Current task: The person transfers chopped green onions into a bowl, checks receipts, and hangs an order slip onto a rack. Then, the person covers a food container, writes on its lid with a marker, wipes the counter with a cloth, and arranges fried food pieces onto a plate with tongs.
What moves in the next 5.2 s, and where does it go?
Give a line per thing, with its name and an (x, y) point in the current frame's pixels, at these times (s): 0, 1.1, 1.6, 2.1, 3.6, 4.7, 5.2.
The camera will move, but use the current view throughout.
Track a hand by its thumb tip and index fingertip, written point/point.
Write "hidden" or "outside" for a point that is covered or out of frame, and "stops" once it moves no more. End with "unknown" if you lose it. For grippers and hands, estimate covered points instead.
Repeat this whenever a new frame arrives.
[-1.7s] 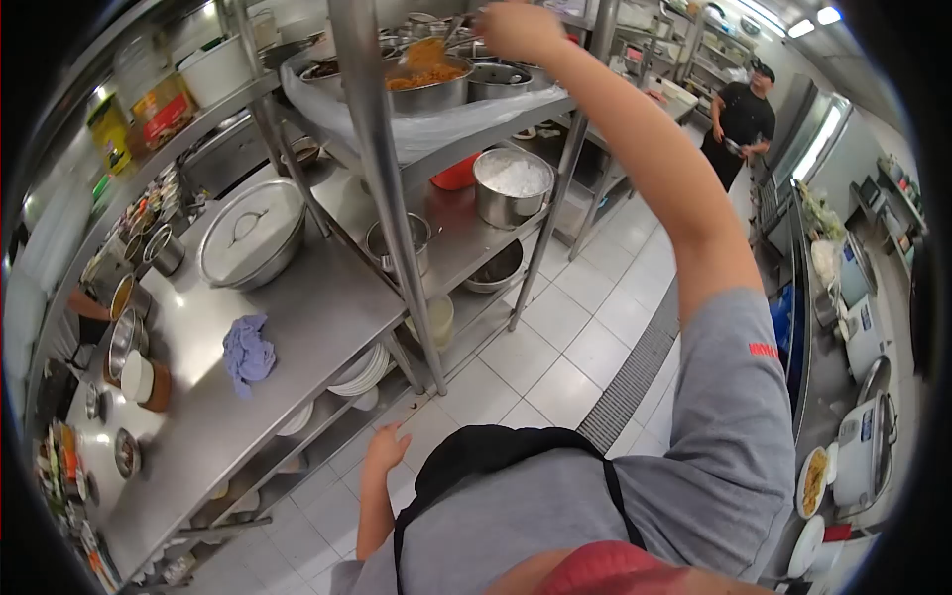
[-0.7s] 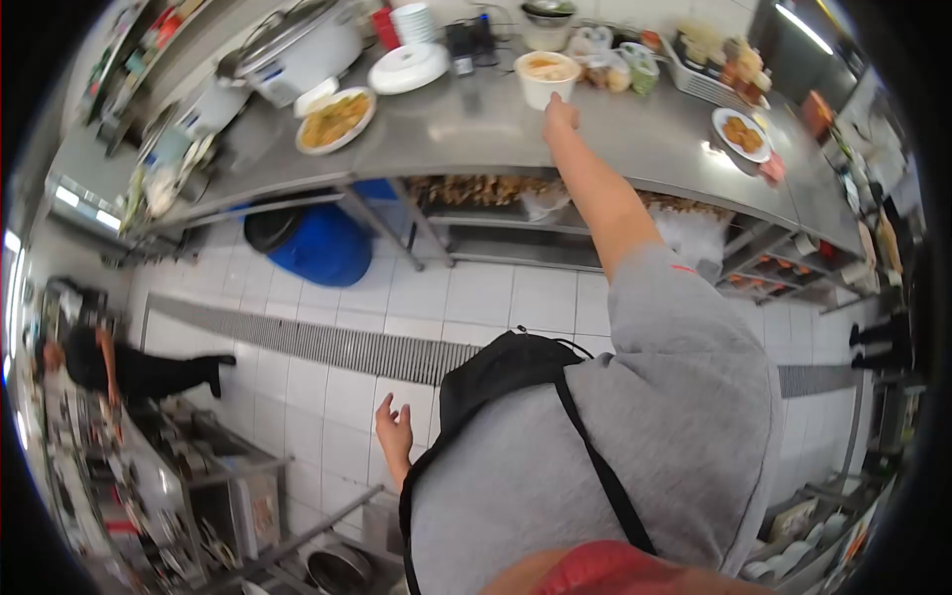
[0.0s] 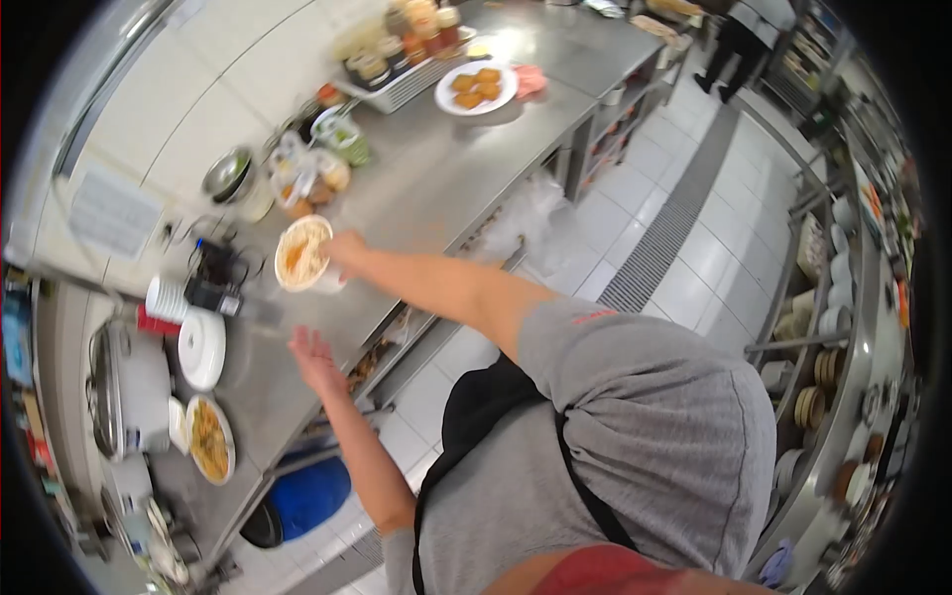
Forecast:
white tub of rice: (308, 254) (613, 71) (598, 31) (600, 15) stops
beige cloth: (657, 30) (657, 30) (657, 30) (701, 60) (636, 15) (649, 21) (638, 25)
left hand: (293, 341)/(300, 326) (580, 55)/(591, 57) (568, 22)/(574, 21) (548, 12)/(543, 14) (585, 8)/(571, 13) (655, 16)/(650, 11) (707, 35)/(705, 30)
right hand: (319, 252)/(325, 249) (640, 72)/(637, 72) (634, 22)/(631, 20) (695, 50)/(696, 46) (629, 10)/(621, 4) (712, 45)/(713, 51) (705, 56)/(702, 56)

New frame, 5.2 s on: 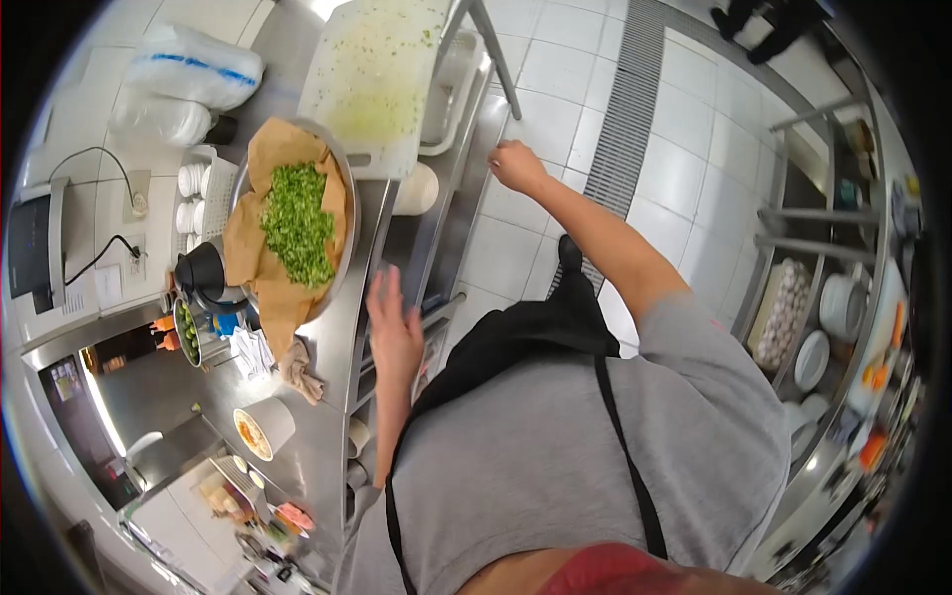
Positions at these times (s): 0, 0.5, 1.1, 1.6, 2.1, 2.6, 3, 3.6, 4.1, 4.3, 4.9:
clear plastic lid: hidden hidden hidden (407, 389) (249, 464) (250, 452) (247, 447) (244, 450) (244, 447) (244, 445) (243, 464)
left hand: (408, 304)/(396, 277) (486, 325)/(469, 310) (501, 328)/(483, 317) (409, 405)/(395, 395) (246, 471)/(241, 461) (240, 454)/(239, 443) (240, 446)/(240, 437) (237, 446)/(238, 437) (237, 434)/(238, 424) (238, 433)/(237, 422) (234, 441)/(229, 436)
right hand: (494, 163)/(490, 161) (414, 106)/(404, 104) (415, 106)/(398, 101) (436, 377)/(410, 375) (240, 442)/(231, 435) (231, 426)/(227, 419) (232, 422)/(226, 411) (220, 428)/(226, 427) (223, 417)/(225, 418) (222, 418)/(223, 418) (506, 320)/(505, 299)

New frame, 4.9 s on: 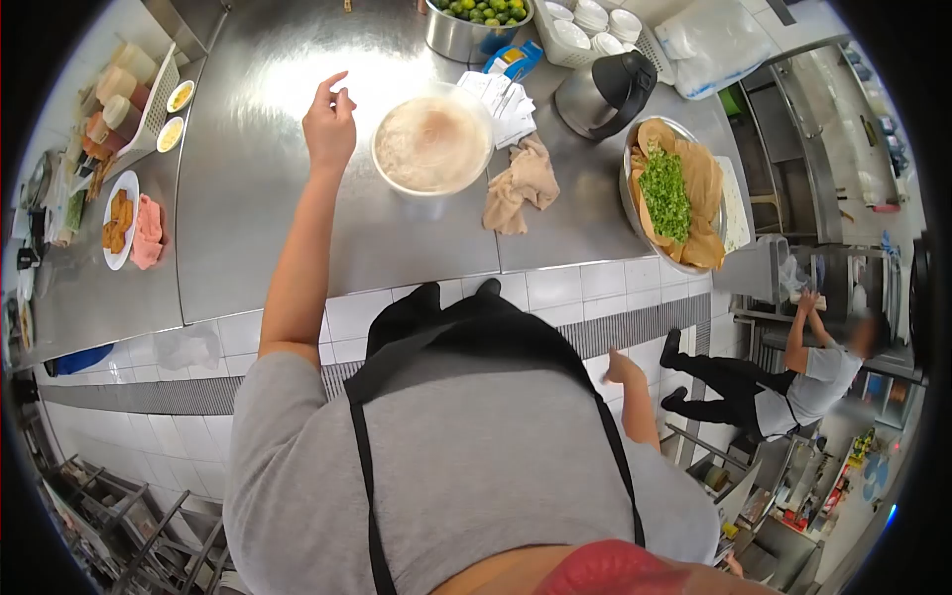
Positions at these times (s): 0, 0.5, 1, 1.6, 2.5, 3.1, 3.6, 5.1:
white tub of rice: (430, 150) (430, 150) (418, 162) (410, 166) (409, 158) stops
clear plastic lid: (431, 143) (431, 143) (418, 156) (410, 161) (406, 153) stops
pink cloth: (147, 232) (147, 232) (147, 232) (147, 232) (170, 215) (314, 362) (327, 476) (312, 374)
left hand: (355, 88)/(352, 75) (403, 73)/(404, 59) (373, 119)/(379, 127) (388, 111)/(389, 122) (168, 222)/(169, 220) (264, 323)/(263, 314) (273, 458)/(262, 448) (299, 334)/(311, 332)
right hand: (602, 359)/(608, 348) (454, 127)/(466, 91) (447, 122)/(456, 105) (431, 108)/(430, 117) (398, 264)/(379, 260) (272, 317)/(259, 298) (353, 513)/(343, 506) (415, 173)/(421, 150)

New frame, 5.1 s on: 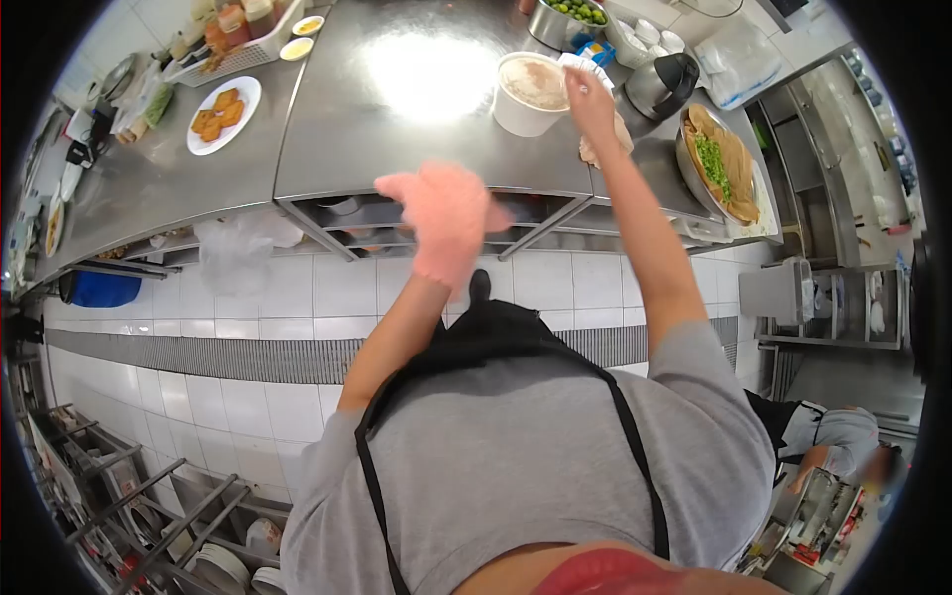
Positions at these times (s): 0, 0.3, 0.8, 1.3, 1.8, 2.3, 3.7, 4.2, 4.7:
white tub of rice: (531, 94) (513, 86) (494, 92) (492, 94) (478, 98) (470, 97) (482, 52) stops
clear plastic lid: (534, 82) (513, 80) (495, 85) (493, 86) (476, 92) (469, 90) (485, 42) stops
pink cloth: (445, 213) (521, 133) (450, 131) (427, 98) (415, 108) (418, 140) (287, 155) (271, 136) (278, 141)
blue tape dispenser: (593, 52) (593, 52) (593, 52) (593, 52) (593, 52) (593, 52) (593, 52) (596, 53) (565, 73)
left hand: (451, 163)/(459, 170) (527, 99)/(528, 108) (477, 97)/(456, 95) (467, 52)/(477, 55) (444, 53)/(460, 55) (451, 102)/(437, 88) (311, 141)/(310, 112) (298, 121)/(297, 90) (415, 138)/(414, 105)
right hand: (557, 81)/(558, 73) (530, 62)/(539, 60) (514, 65)/(522, 62) (494, 56)/(492, 65) (504, 70)/(504, 65) (501, 104)/(502, 109) (604, 72)/(611, 66) (588, 50)/(626, 45) (559, 78)/(583, 65)

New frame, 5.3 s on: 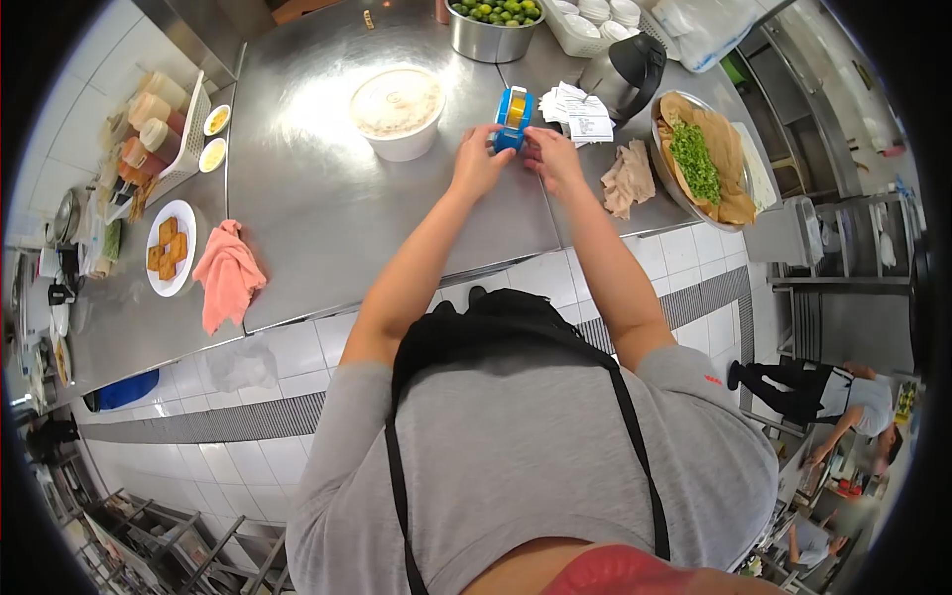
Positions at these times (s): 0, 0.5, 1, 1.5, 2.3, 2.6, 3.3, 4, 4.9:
blue tape dispenser: (513, 116) (515, 97) stops
strip of clear tape: hidden hidden hidden hidden (499, 111) (331, 102) (399, 119) hidden hidden
left hand: (510, 152)/(499, 135) (526, 129)/(510, 116) (509, 130)/(504, 125) (515, 111)/(521, 123) (496, 110)/(492, 109) (307, 85)/(307, 87) (358, 134)/(361, 132) (320, 134)/(315, 133) (485, 175)/(463, 142)
right hand: (532, 125)/(526, 130) (562, 175)/(557, 178) (547, 276)/(545, 280) (554, 314)/(554, 316) (618, 252)/(612, 255) (537, 106)/(534, 116) (440, 114)/(443, 132) outside (543, 121)/(535, 118)

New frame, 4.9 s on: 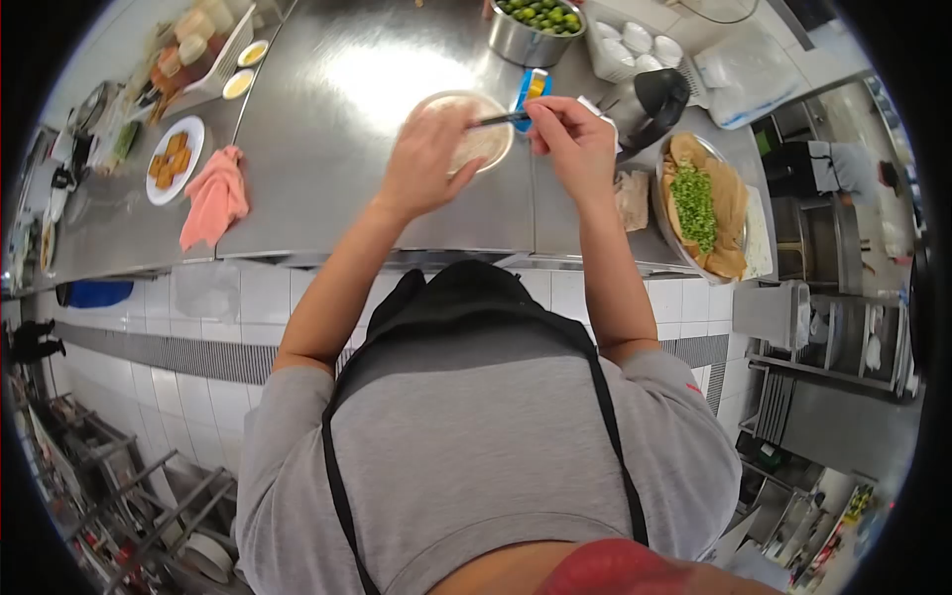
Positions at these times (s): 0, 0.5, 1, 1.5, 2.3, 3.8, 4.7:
white tub of rice: (467, 134) (467, 134) (450, 167) stops
clear plastic lid: (470, 131) (470, 131) (450, 164) (447, 166) (445, 165) (455, 166) (455, 166)
black marker: (509, 118) (571, 98) (483, 134) (468, 138) (473, 135) (533, 151) (614, 96)
left hand: (472, 153)/(458, 117) (397, 137)/(388, 166) (405, 153)/(407, 171) (405, 156)/(408, 173) (402, 155)/(406, 177) (489, 181)/(474, 106) (602, 109)/(599, 101)
right hand: (535, 108)/(530, 106) (589, 67)/(547, 89) (446, 119)/(458, 134) (432, 133)/(448, 149) (440, 133)/(454, 149) (518, 122)/(499, 143) outside

